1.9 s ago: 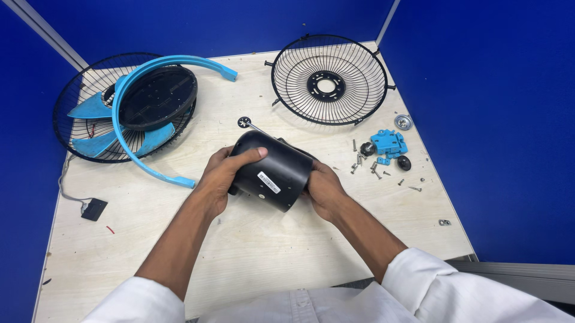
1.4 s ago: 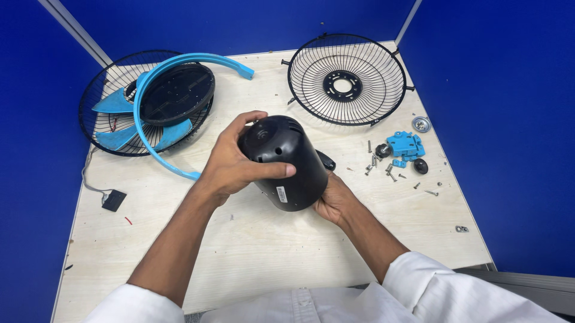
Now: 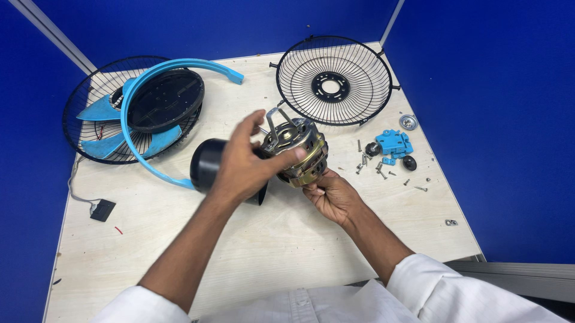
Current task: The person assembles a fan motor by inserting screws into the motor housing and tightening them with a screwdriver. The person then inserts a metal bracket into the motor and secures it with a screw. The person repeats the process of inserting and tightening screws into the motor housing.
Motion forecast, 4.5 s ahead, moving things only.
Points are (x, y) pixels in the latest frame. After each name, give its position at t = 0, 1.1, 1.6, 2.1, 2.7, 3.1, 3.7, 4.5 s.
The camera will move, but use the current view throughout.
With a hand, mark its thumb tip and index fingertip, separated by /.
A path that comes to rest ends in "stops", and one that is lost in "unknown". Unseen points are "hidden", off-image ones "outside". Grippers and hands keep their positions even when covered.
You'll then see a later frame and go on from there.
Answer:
metal fan motor: (297, 151) (307, 167) stops
left hand: (298, 157)/(262, 120) (305, 198)/(307, 147) (305, 201)/(309, 145) (301, 204)/(311, 141) (299, 202)/(309, 139) stops
right hand: (310, 176)/(305, 168) (335, 153)/(333, 151) (336, 159)/(335, 155) (334, 164)/(335, 161) (330, 157)/(329, 162) (337, 164)/(333, 158) (335, 160)/(334, 164) (337, 161)/(336, 164)

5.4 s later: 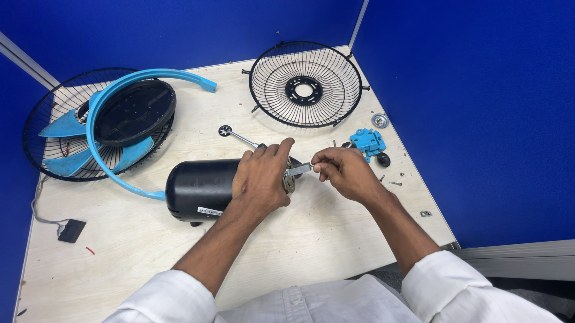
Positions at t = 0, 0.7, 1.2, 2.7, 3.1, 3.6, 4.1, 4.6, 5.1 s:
metal fan motor: (287, 177) (287, 177) (285, 175) (277, 169) stops
left hand: (280, 205)/(288, 146) (280, 208)/(287, 148) (281, 206)/(283, 145) (276, 200)/(272, 148) stops
right hand: (317, 168)/(314, 168) (315, 159)/(317, 178) (325, 172)/(322, 166) (306, 159)/(302, 149) (307, 162)/(304, 156) (306, 156)/(303, 152) (306, 156)/(306, 161) (303, 150)/(307, 171) (308, 162)/(305, 158)

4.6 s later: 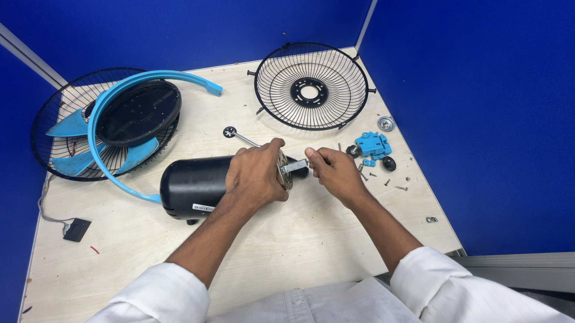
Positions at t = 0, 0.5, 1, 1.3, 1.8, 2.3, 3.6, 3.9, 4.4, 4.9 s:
small metal screw: (308, 161) (310, 162) (307, 161) (308, 162) (310, 163) (310, 163) (309, 163) (307, 165) (309, 165) (358, 173)
right hand: (306, 151)/(310, 172) (311, 163)/(309, 159) (309, 157)/(311, 178) (309, 165)/(309, 159) (312, 169)/(311, 160) (311, 165)/(310, 162) (312, 164)/(310, 166) (308, 163)/(310, 169) (311, 162)/(311, 170) (359, 184)/(363, 169)

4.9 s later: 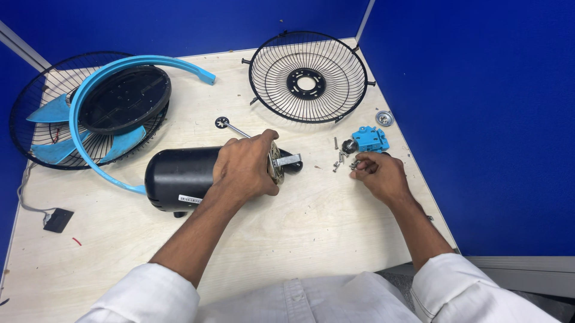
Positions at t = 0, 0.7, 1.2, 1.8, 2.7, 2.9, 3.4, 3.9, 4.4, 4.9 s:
small metal screw: hidden (350, 160) (302, 155) stops
right hand: (354, 177)/(358, 163) (357, 167)/(356, 166) (310, 150)/(308, 145) (305, 162)/(305, 156) (300, 145)/(308, 169) (301, 146)/(310, 171) (307, 158)/(304, 156) (309, 160)/(306, 155) (306, 155)/(307, 163) (310, 159)/(306, 154)

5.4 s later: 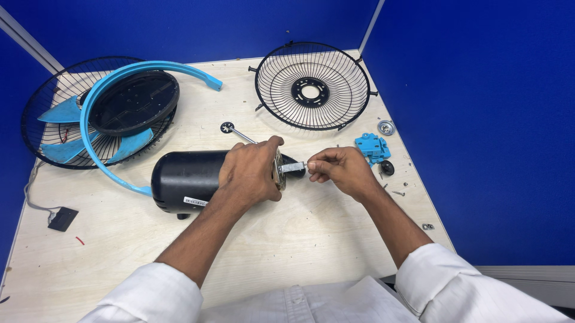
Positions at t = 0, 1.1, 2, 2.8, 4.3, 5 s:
right hand: (311, 163)/(309, 164) (307, 155)/(314, 178) (305, 161)/(307, 173) (317, 167)/(314, 161) (306, 161)/(309, 173) (306, 160)/(305, 167)

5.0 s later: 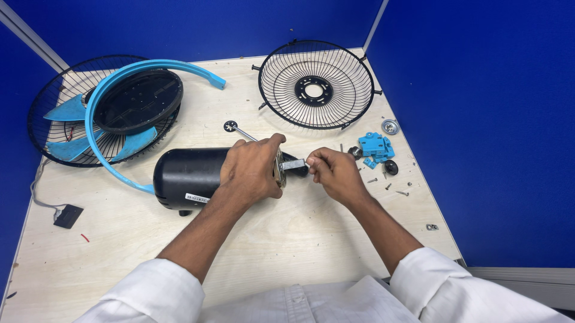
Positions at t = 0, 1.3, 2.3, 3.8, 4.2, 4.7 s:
black plastic motor housing: (192, 179) (192, 179) (227, 169) (162, 94) (185, 100) (179, 112)
metal fan motor: (278, 167) (239, 113) (179, 138) (199, 144) (219, 146) (234, 132)
left hand: (272, 197)/(277, 145) (242, 117)/(214, 74) (178, 126)/(182, 120) (167, 110)/(203, 117) (193, 117)/(215, 124) (190, 119)/(188, 120)
right hand: (309, 159)/(307, 167) (269, 167)/(270, 152) (210, 178)/(240, 132) (207, 140)/(232, 126) (221, 144)/(227, 139) (251, 137)/(244, 136)

